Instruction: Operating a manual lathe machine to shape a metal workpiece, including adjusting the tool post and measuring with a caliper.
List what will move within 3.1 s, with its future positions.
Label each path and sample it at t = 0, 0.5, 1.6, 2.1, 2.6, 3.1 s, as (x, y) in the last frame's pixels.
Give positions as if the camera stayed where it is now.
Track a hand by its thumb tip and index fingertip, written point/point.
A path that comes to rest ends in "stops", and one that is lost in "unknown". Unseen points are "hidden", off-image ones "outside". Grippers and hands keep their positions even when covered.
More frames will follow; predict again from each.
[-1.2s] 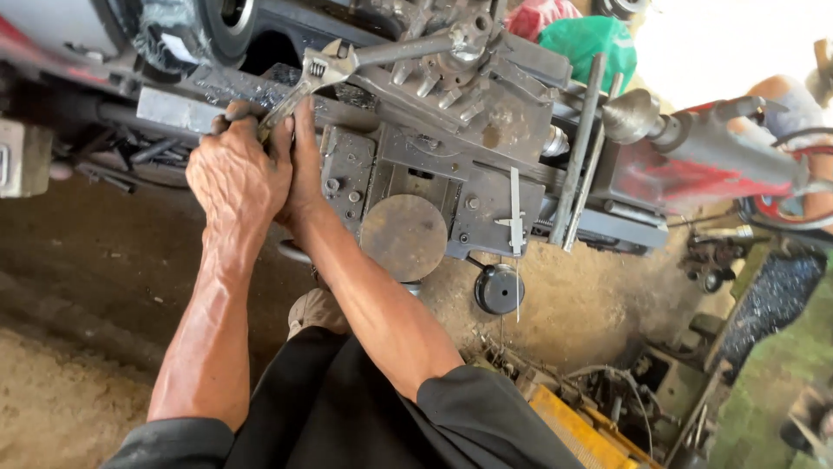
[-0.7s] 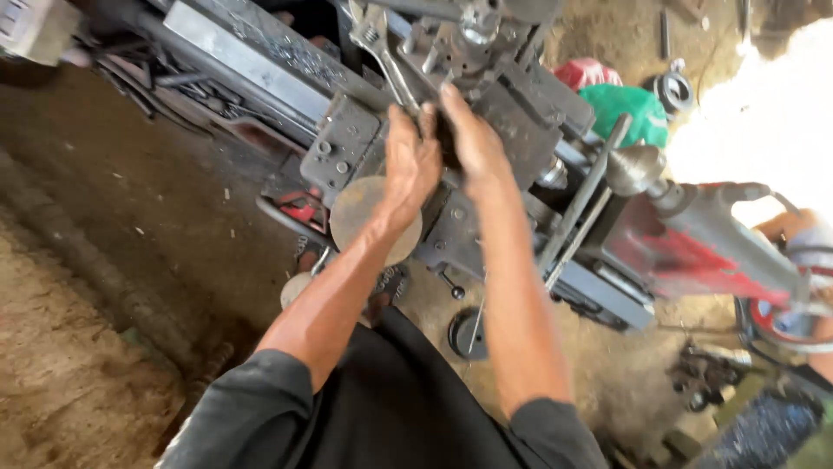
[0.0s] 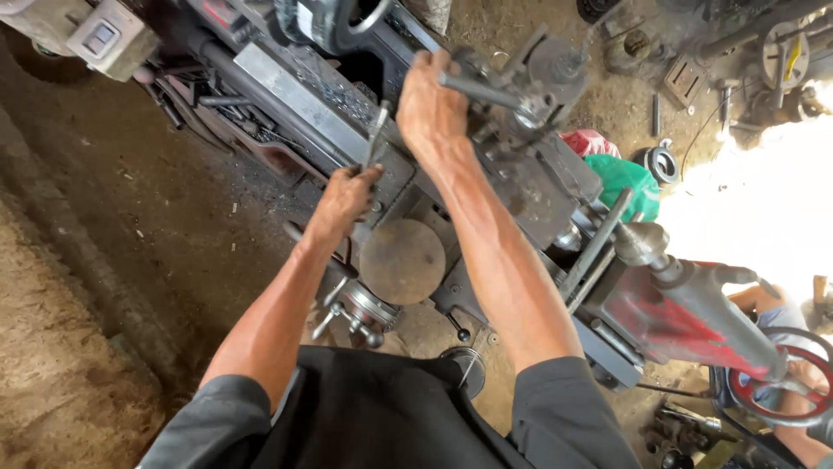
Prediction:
silver adjustable wrench: (374, 143) (379, 101) (367, 254) (377, 263) (374, 267) (407, 279)
square lathe tool post with bolts: (501, 111) (506, 110) (507, 128) stops
left hand: (379, 168)/(380, 179) (380, 135)/(365, 150) (365, 289)/(343, 307) (375, 300)/(358, 314) (373, 303)/(357, 314) (404, 314)/(387, 316)
right hand: (417, 80)/(422, 67) (407, 68)/(414, 71) (613, 175)/(618, 174) (611, 183)/(604, 184) (609, 183)/(602, 187) (627, 202)/(628, 190)

